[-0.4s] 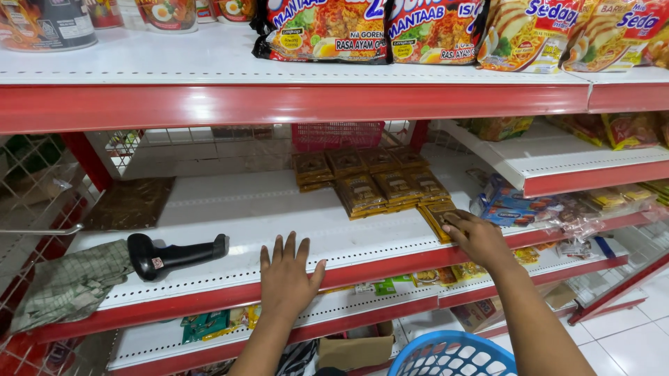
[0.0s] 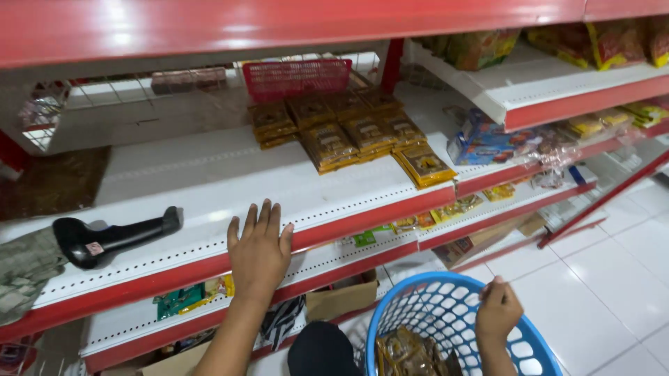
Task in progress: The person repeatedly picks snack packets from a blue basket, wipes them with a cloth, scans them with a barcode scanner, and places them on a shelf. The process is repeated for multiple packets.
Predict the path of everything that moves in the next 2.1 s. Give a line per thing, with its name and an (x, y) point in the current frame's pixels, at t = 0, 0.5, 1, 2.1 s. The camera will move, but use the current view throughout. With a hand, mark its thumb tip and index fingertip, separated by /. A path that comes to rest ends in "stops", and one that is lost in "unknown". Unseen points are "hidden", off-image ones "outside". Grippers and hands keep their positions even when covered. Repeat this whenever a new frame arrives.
left hand: (295, 231)/(282, 209) (394, 317)/(389, 301) (393, 312)/(382, 300) (395, 303)/(382, 287)
right hand: (498, 277)/(483, 290) (430, 366)/(429, 368) (400, 360)/(397, 355) (442, 339)/(448, 332)

